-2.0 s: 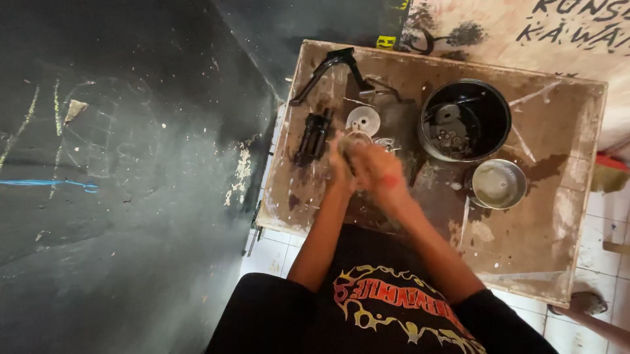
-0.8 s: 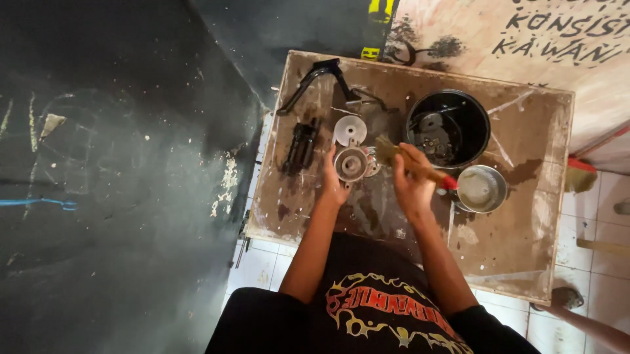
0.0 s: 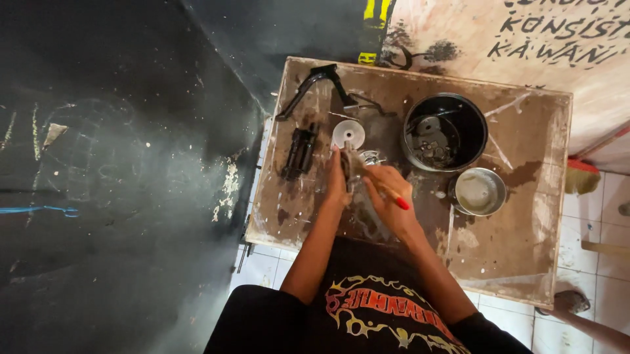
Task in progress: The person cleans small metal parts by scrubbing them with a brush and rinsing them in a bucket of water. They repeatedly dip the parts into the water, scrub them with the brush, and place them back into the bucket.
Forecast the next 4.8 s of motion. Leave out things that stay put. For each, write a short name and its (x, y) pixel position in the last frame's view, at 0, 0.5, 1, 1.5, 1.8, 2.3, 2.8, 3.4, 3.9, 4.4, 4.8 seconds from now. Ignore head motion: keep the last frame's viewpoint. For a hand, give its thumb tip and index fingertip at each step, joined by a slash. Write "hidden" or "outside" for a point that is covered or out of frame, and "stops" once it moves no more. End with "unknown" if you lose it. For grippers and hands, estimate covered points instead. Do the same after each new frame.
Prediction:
paintbrush with red-tipped wooden handle: (379, 184) (405, 177) (397, 172) (373, 160) (415, 135) (380, 192) (401, 170) (422, 160) (403, 166) (408, 169) (404, 177)
round silver metal cover: (349, 167) (365, 166) (359, 159) (360, 141) (365, 147) (364, 149) (365, 160) (356, 159) (362, 166) (361, 170) (357, 172)
left hand: (333, 148)/(347, 147) (375, 169)/(371, 156) (340, 144)/(369, 143) (344, 127)/(371, 124) (350, 134)/(372, 130) (341, 134)/(365, 136) (345, 139)/(365, 138) (359, 168)/(355, 140) (341, 148)/(364, 146) (343, 151)/(370, 150) (336, 158)/(355, 158)
right hand: (367, 179)/(368, 168) (381, 167)/(385, 154) (375, 173)/(375, 160) (363, 155)/(364, 146) (390, 134)/(388, 125) (360, 185)/(357, 171) (385, 161)/(387, 153) (398, 149)/(402, 137) (388, 155)/(392, 140) (386, 162)/(390, 149) (378, 177)/(376, 169)

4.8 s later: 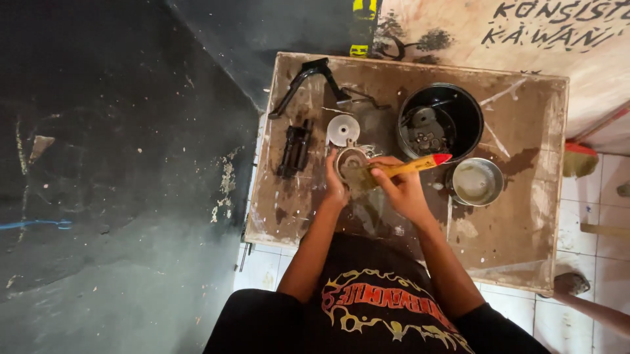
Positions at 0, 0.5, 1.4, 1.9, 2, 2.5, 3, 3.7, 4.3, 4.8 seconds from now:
paintbrush with red-tipped wooden handle: (399, 170) (394, 180) (392, 191) (393, 175) (369, 185) (408, 174) (493, 190) (512, 204) (416, 177) (381, 195)
round silver metal cover: (352, 166) (361, 166) (363, 167) (365, 167) (366, 164) (358, 164) (334, 167) (327, 167) (371, 172) (360, 174)
left hand: (330, 153)/(349, 151) (345, 151)/(364, 153) (353, 152)/(361, 156) (354, 151)/(362, 155) (348, 157)/(361, 160) (345, 149)/(352, 146) (334, 167)/(329, 157) (311, 163)/(336, 154) (355, 155)/(374, 151) (338, 159)/(369, 159)
right hand: (373, 172)/(370, 164) (376, 171)/(378, 163) (379, 174)/(381, 163) (379, 165)/(381, 154) (357, 182)/(360, 166) (387, 165)/(387, 160) (490, 181)/(493, 179) (514, 196)/(509, 192) (390, 178)/(395, 166) (356, 197)/(359, 187)

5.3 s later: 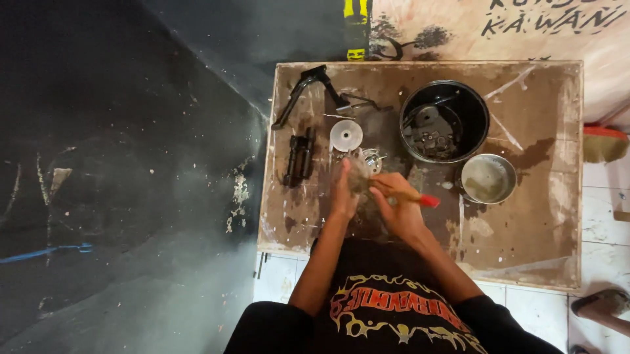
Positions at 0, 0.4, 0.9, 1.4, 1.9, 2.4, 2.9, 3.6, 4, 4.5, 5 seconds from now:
paintbrush with red-tipped wooden handle: (392, 192) (422, 177) (399, 176) (387, 173) (356, 197) (397, 175) (401, 176) (374, 180) (397, 183) (399, 183) (390, 196)
round silver metal cover: (356, 175) (351, 180) (355, 181) (352, 179) (343, 178) (350, 174) (358, 172) (357, 174) (354, 181) (352, 185) (355, 174)
left hand: (344, 162)/(356, 159) (334, 167)/(351, 166) (332, 171)/(355, 163) (330, 165)/(356, 161) (320, 166)/(349, 162) (338, 157)/(347, 159) (336, 160)/(358, 152) (346, 164)/(370, 163) (341, 162)/(351, 164) (338, 165)/(350, 166) (343, 170)/(365, 171)
right hand: (373, 190)/(374, 181) (399, 169)/(402, 158) (374, 177)/(375, 167) (361, 179)/(362, 169) (339, 201)/(337, 189) (374, 167)/(378, 157) (384, 169)/(387, 158) (363, 170)/(366, 159) (374, 183)/(375, 176) (375, 183)/(376, 174) (370, 196)/(370, 188)

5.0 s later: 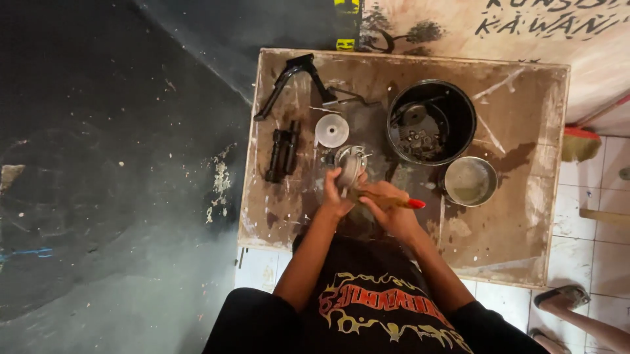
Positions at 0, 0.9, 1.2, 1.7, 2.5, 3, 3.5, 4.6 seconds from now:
paintbrush with red-tipped wooden handle: (384, 200) (407, 180) (420, 163) (418, 177) (415, 192) (419, 198) (490, 176) (508, 190)
round silver metal cover: (348, 173) (367, 175) (373, 175) (360, 175) (381, 172) (387, 175) (380, 177) (394, 148)
left hand: (336, 168)/(359, 170) (355, 163)/(367, 164) (363, 162)/(374, 158) (348, 167)/(358, 163) (380, 177)/(365, 164) (376, 179)/(370, 164) (373, 175)/(371, 165) (385, 132)/(397, 127)
right hand: (364, 199)/(364, 190) (388, 169)/(389, 158) (394, 160)/(398, 150) (394, 177)/(395, 167) (400, 180)/(402, 174) (393, 198)/(394, 184) (475, 170)/(483, 165) (502, 182)/(506, 178)

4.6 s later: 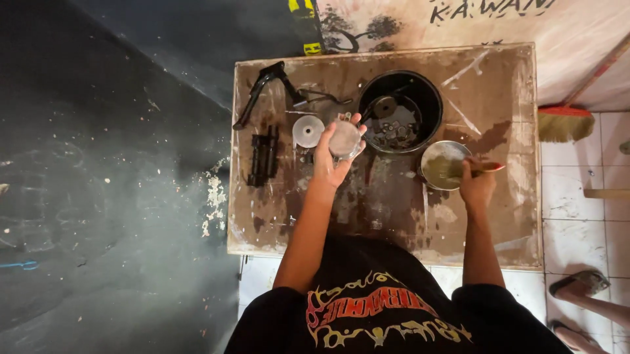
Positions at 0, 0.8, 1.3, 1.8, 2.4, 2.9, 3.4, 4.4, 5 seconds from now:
paintbrush with red-tipped wooden handle: (472, 168) (409, 143) (404, 127) (414, 124) (389, 151) (391, 151) (372, 170) (384, 148) (368, 167)
round silver metal cover: (344, 139) (371, 141) (357, 136) (357, 145) (345, 146) (336, 149) (339, 154) (342, 162) (333, 155)
left hand: (331, 124)/(343, 118) (353, 125)/(367, 118) (353, 123)/(358, 116) (349, 128)/(357, 126) (338, 135)/(330, 133) (336, 143)/(326, 136) (319, 144)/(339, 135) (322, 143)/(346, 155) (311, 147)/(326, 138)
right hand: (465, 161)/(469, 157) (395, 135)/(393, 128) (387, 121)/(389, 114) (387, 120)/(392, 110) (371, 144)/(370, 131) (372, 143)/(372, 133) (351, 163)/(351, 155) (363, 152)/(364, 140) (340, 176)/(342, 165)

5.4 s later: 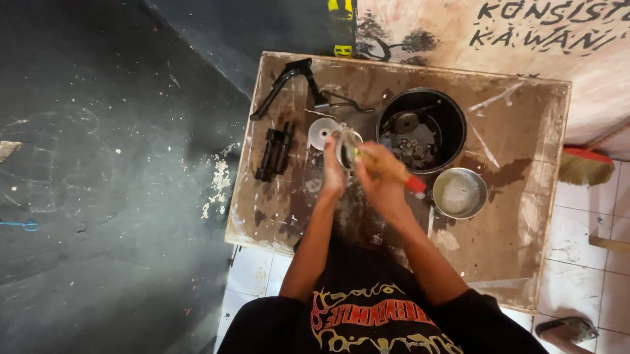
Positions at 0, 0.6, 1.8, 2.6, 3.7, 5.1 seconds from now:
paintbrush with red-tipped wooden handle: (384, 165) (384, 177) (483, 203) (485, 197) (493, 194) (412, 183)
round silver metal cover: (348, 148) (372, 175) (338, 145) stops
small dark metal part: hidden hidden hidden hidden (397, 130) (380, 159)
left hand: (324, 139)/(353, 133) (364, 157)/(377, 159) (344, 157)/(335, 139) (442, 154)/(445, 149) (392, 119)/(404, 130) (373, 145)/(387, 156)
right hand: (365, 157)/(370, 144) (377, 175)/(376, 160) (467, 199)/(475, 190) (478, 198)/(477, 189) (486, 188)/(492, 183) (394, 170)/(400, 160)

